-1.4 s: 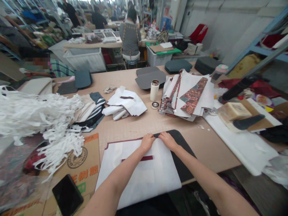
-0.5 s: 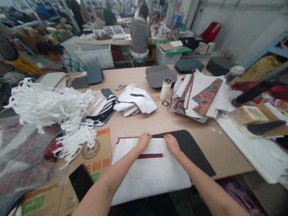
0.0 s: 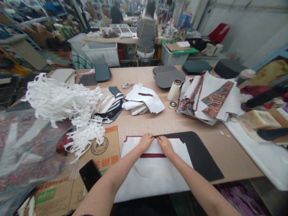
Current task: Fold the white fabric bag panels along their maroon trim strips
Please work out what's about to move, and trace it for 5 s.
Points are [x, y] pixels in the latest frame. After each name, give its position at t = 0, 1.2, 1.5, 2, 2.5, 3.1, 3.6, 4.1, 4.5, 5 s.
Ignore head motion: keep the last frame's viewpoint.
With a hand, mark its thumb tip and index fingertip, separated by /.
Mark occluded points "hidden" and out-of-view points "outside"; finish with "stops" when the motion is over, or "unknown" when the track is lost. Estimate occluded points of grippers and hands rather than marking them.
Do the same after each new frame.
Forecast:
left hand: [153, 140]/[154, 140] [136, 139]/[137, 139] [132, 140]/[134, 141] [131, 141]/[131, 141] [126, 143]/[127, 140] [125, 146]/[127, 143] [125, 147]/[127, 143] [124, 147]/[127, 143] [122, 150]/[125, 146] [127, 140]/[130, 139]
right hand: [159, 141]/[157, 139] [140, 140]/[139, 140] [152, 142]/[149, 141] [137, 142]/[136, 142] [130, 138]/[130, 139] [131, 142]/[127, 140] [131, 143]/[125, 140] [132, 143]/[127, 141] [131, 142]/[126, 139] [131, 141]/[129, 140]

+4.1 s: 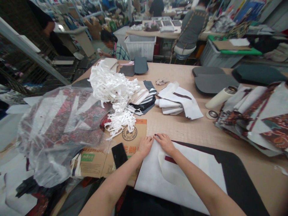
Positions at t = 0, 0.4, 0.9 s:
left hand: [151, 142]/[154, 139] [149, 144]/[152, 141] [155, 137]/[157, 136]

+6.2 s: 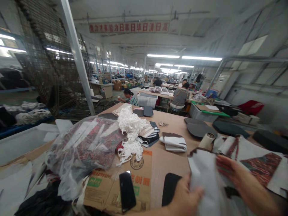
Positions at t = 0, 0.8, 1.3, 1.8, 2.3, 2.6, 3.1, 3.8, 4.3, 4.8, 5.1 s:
white fabric panel with dark brown trim: [206, 183] outside outside outside [182, 213] [183, 212] [183, 211] [184, 212] [186, 214] stops
left hand: [204, 192]/[201, 178] [153, 187]/[150, 173] [150, 206]/[151, 194] [191, 193]/[193, 191] [209, 191]/[210, 191] [211, 191]/[213, 190] [209, 191]/[213, 189] [211, 191]/[211, 190] [212, 193]/[214, 195] [212, 195]/[213, 196] [211, 193]/[212, 194]

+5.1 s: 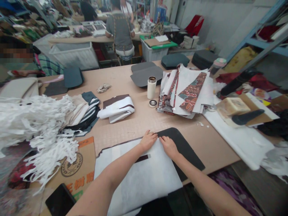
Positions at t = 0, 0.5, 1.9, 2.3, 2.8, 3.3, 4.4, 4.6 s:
white fabric panel with dark brown trim: [137, 174] [138, 174] [139, 175] [138, 177] [137, 179] [137, 180] [134, 178] [133, 178]
left hand: [156, 139]/[158, 138] [147, 136]/[148, 134] [138, 143]/[140, 141] [123, 146]/[125, 144] [120, 148]/[122, 147] [114, 151]/[116, 149] [100, 155]/[102, 152] [100, 154]/[102, 150]
right hand: [163, 141]/[159, 138] [163, 139]/[159, 138] [154, 140]/[150, 138] [146, 140]/[143, 138] [133, 145]/[130, 144] [121, 149]/[118, 148] [105, 150]/[103, 151] [103, 151]/[99, 153]

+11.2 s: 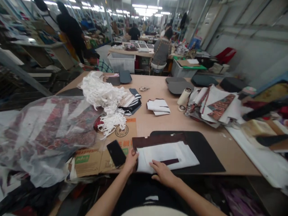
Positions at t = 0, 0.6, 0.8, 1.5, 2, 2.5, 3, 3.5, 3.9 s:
white fabric panel with dark maroon backing: [165, 154] [162, 155] [166, 155] [172, 163] [167, 154] [167, 154] [167, 154] [170, 155] [170, 155]
left hand: [140, 149]/[137, 146] [136, 163]/[134, 160] [140, 164]/[139, 161] [142, 144]/[142, 143] [185, 139]/[187, 138] [188, 136]/[190, 135] [187, 137]/[189, 134] [190, 137]/[190, 138] [190, 139]/[191, 139]
right hand: [155, 172]/[150, 162] [191, 152]/[192, 151] [196, 155]/[195, 156] [197, 145]/[195, 144] [191, 138]/[188, 137] [191, 138]/[188, 137] [190, 139]/[187, 135] [195, 142]/[191, 140] [194, 142]/[191, 139]

